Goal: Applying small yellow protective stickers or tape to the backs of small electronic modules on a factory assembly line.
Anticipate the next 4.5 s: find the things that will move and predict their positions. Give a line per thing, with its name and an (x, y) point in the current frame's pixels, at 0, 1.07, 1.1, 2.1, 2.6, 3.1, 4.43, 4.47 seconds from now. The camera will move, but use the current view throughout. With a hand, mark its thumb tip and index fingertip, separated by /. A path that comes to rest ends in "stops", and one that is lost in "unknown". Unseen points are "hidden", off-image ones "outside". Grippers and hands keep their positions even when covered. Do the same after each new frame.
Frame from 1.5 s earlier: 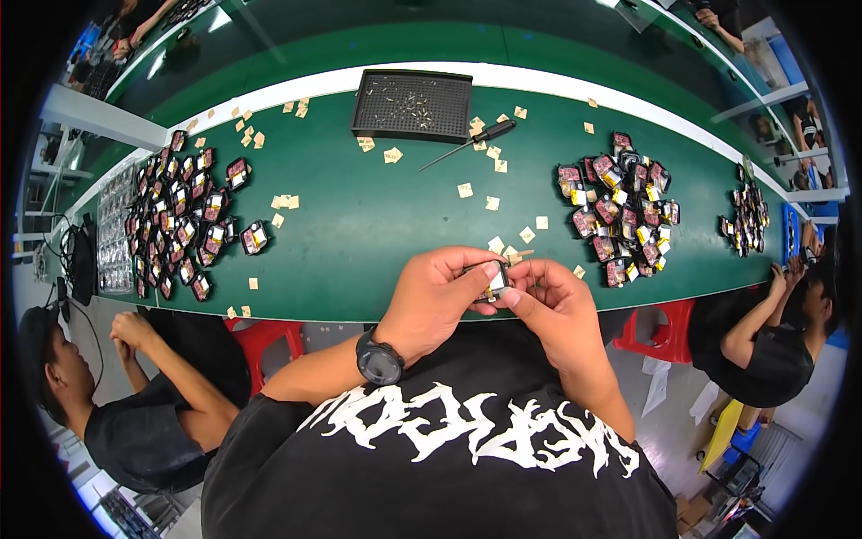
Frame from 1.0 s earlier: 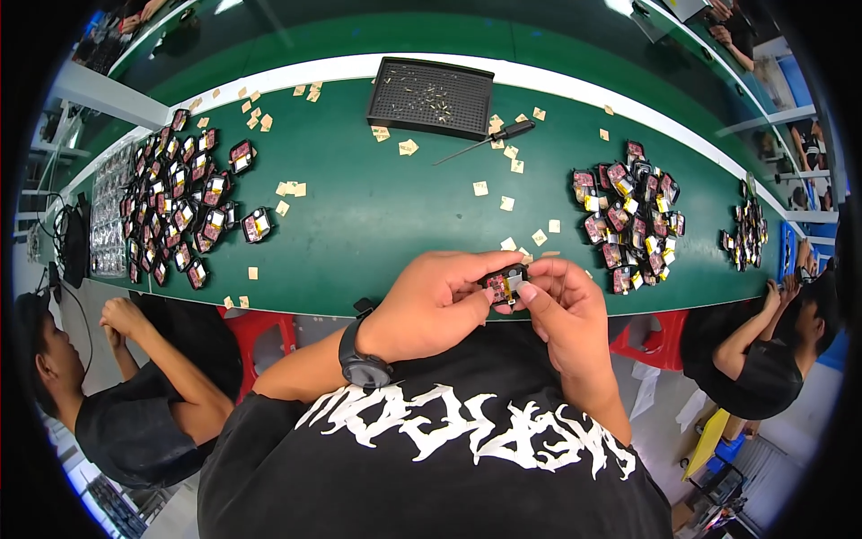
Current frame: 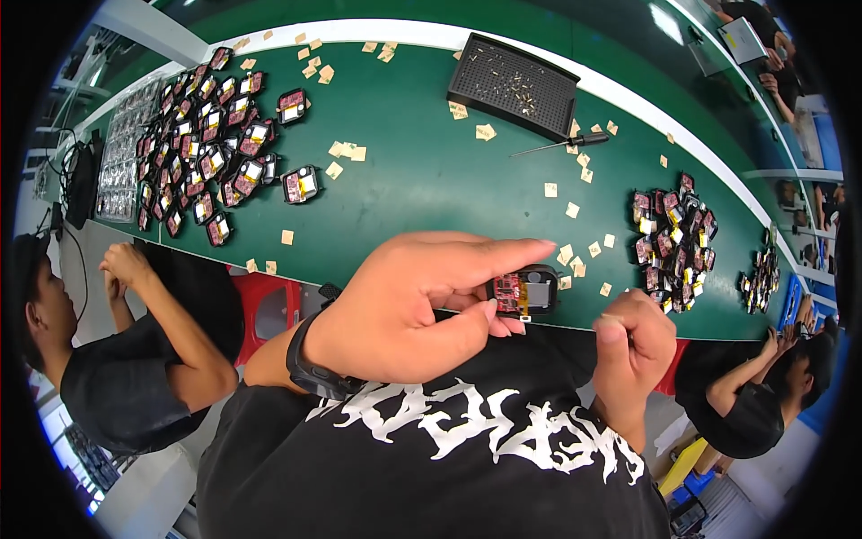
black electronic module with red circuit board: (523, 291) (550, 318) (550, 318) (541, 328) (536, 307) (548, 314) stops
metal tweezers: hidden (549, 355) (549, 355) (542, 356) (562, 343) (547, 347) stops
left hand: (476, 304)/(540, 248) (496, 329)/(570, 285) (496, 327)/(569, 285) (490, 333)/(560, 301) (518, 316)/(557, 282) (500, 322)/(569, 279) stops
right hand: (594, 312)/(602, 318) (583, 356)/(585, 338) (582, 356)/(584, 338) (572, 365)/(573, 352) (592, 358)/(597, 336) (579, 362)/(582, 340) stops

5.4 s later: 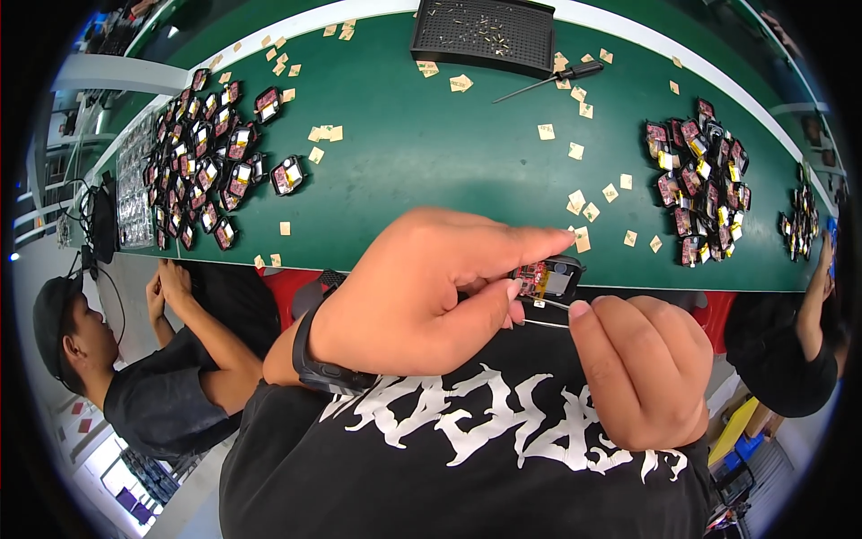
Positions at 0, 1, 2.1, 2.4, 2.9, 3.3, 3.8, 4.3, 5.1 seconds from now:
black electronic module with red circuit board: (547, 278) (373, 156) hidden hidden hidden hidden hidden hidden hidden
black electronic module with red circuit board: hidden hidden (679, 133) (677, 133) (682, 126) (690, 141) (786, 244) (806, 279) (818, 285)
metal tweezers: (552, 314) hidden (633, 160) (625, 165) (632, 129) (609, 135) (767, 232) (807, 275) (716, 258)
left hand: (491, 284)/(568, 244) (360, 168)/(368, 129) (398, 143)/(399, 117) (521, 191)/(535, 173) (541, 203)/(553, 187) (524, 203)/(533, 187) (515, 189)/(519, 183) (523, 180)/(519, 172) (539, 184)/(547, 162)
right hand: (596, 334)/(596, 309) (697, 255)/(710, 238) (648, 173)/(657, 164) (648, 177)/(654, 170) (646, 147)/(651, 139) (630, 161)/(629, 154) (741, 294)/(737, 289) (799, 270)/(798, 273) (716, 248)/(729, 244)

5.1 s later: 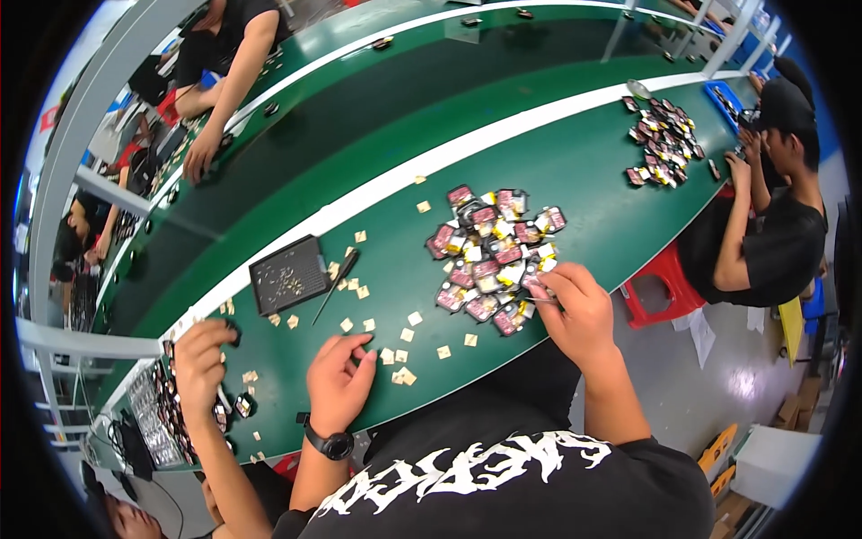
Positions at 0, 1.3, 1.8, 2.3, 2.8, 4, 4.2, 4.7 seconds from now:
black electronic module with red circuit board: (539, 288) (408, 363) (404, 358) (403, 363) (408, 368) (395, 365) stops
metal tweezers: (540, 300) (457, 366) (450, 397) (446, 400) (460, 358) (440, 360) stops
left hand: (367, 355)/(364, 339) (409, 373)/(408, 346) (401, 366)/(400, 342) (396, 364)/(401, 344) (402, 368)/(408, 350) (399, 372)/(395, 354) stops
right hand: (536, 293)/(542, 280) (455, 379)/(454, 375) (432, 381)/(444, 382) (422, 376)/(434, 378) (434, 371)/(438, 360) (410, 368)/(412, 368) stops

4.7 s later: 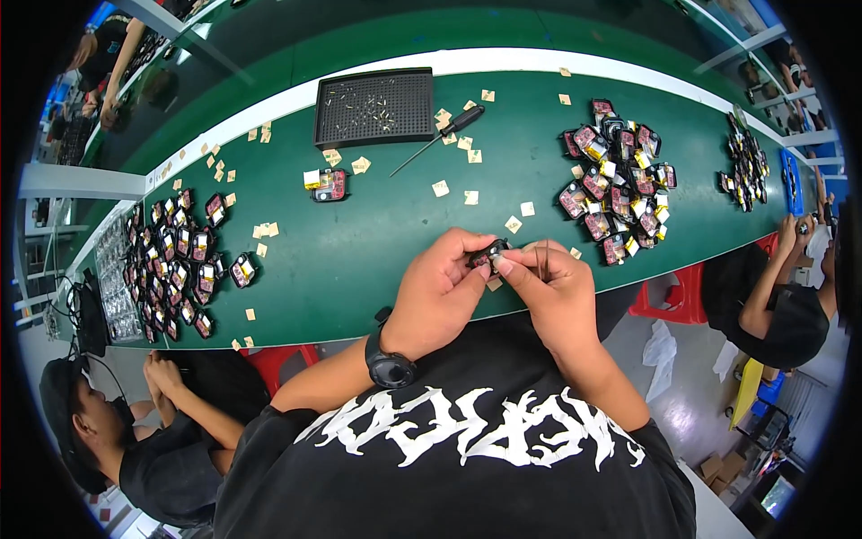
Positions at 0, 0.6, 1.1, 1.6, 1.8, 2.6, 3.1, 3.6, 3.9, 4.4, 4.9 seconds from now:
black electronic module with red circuit board: (488, 255) (488, 264) (491, 259) (492, 260) (490, 259) (503, 283) (502, 291) (483, 291) (253, 215) (224, 234) (224, 234)
black electronic module with red circuit board: hidden hidden hidden hidden hidden hidden hidden hidden (594, 226) (549, 214) (476, 261)
metal tweezers: (543, 263) (545, 254) (519, 277) (513, 278) (522, 288) (561, 332) (580, 312) (568, 298) (585, 256) (538, 273) (529, 288)
left hand: (486, 269)/(494, 241) (483, 279)/(491, 248) (483, 266)/(500, 235) (484, 278)/(500, 238) (481, 275)/(495, 231) (476, 306)/(515, 248) (484, 309)/(509, 245) (461, 302)/(491, 259) (253, 220)/(246, 200) (327, 228)/(310, 190) (475, 274)/(486, 229)
right hand: (503, 263)/(502, 260) (496, 263)/(514, 260) (521, 271)/(519, 259) (516, 278)/(509, 262) (512, 291)/(505, 259) (546, 314)/(550, 280) (575, 294)/(580, 270) (569, 303)/(579, 275) (584, 252)/(596, 224) (557, 257)/(560, 244) (521, 298)/(523, 274)

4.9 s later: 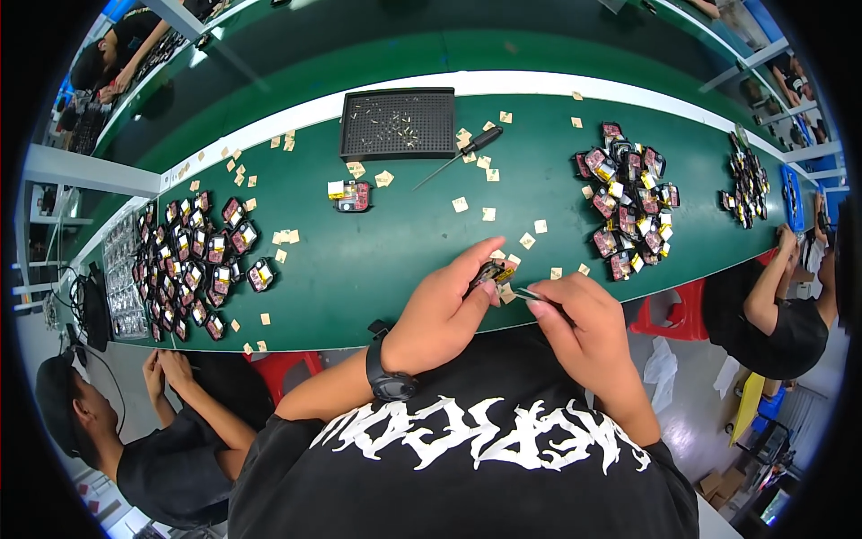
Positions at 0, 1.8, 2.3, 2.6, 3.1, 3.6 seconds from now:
left hand: (490, 287)/(500, 244) (486, 295)/(499, 251) (485, 293)/(504, 255) (487, 295)/(507, 259) (482, 303)/(504, 257) (486, 288)/(492, 247)
right hand: (533, 310)/(536, 287) (515, 299)/(516, 288) (513, 298)/(514, 290) (507, 297)/(507, 285) (500, 285)/(520, 273) (515, 287)/(518, 275)

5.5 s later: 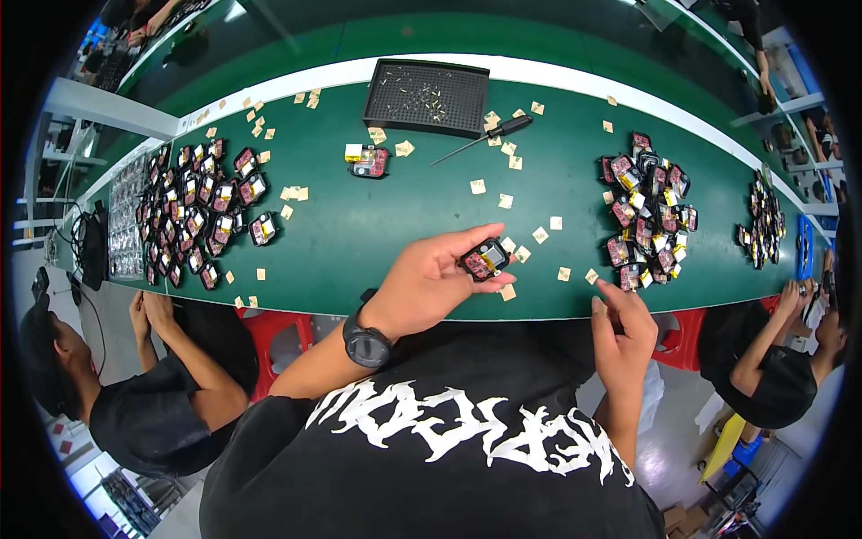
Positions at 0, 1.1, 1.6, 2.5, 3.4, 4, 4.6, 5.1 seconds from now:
black electronic module with red circuit board: (485, 259) (294, 183) (213, 154) hidden hidden hidden hidden hidden
black electronic module with red circuit board: (629, 276) (645, 296) (639, 294) (558, 299) (516, 270) (516, 282) stops
metal tweezers: hidden hidden hidden (564, 357) (543, 290) (538, 289) (564, 299) (571, 313)
small tan sticker backing paper: hidden hidden hidden hidden (516, 272) (517, 278) (564, 282) (560, 305)
left hand: (466, 280)/(502, 224) (294, 183)/(289, 160) (236, 168)/(221, 149) (547, 310)/(567, 264) (513, 277)/(532, 238) (507, 281)/(531, 256) (513, 287)/(531, 247) (514, 285)/(535, 255)
right hand: (597, 307)/(602, 284) (642, 298)/(657, 282) (647, 302)/(652, 282) (582, 315)/(587, 302) (546, 301)/(549, 284) (540, 300)/(545, 293) (532, 292)/(531, 280) (534, 295)/(540, 288)

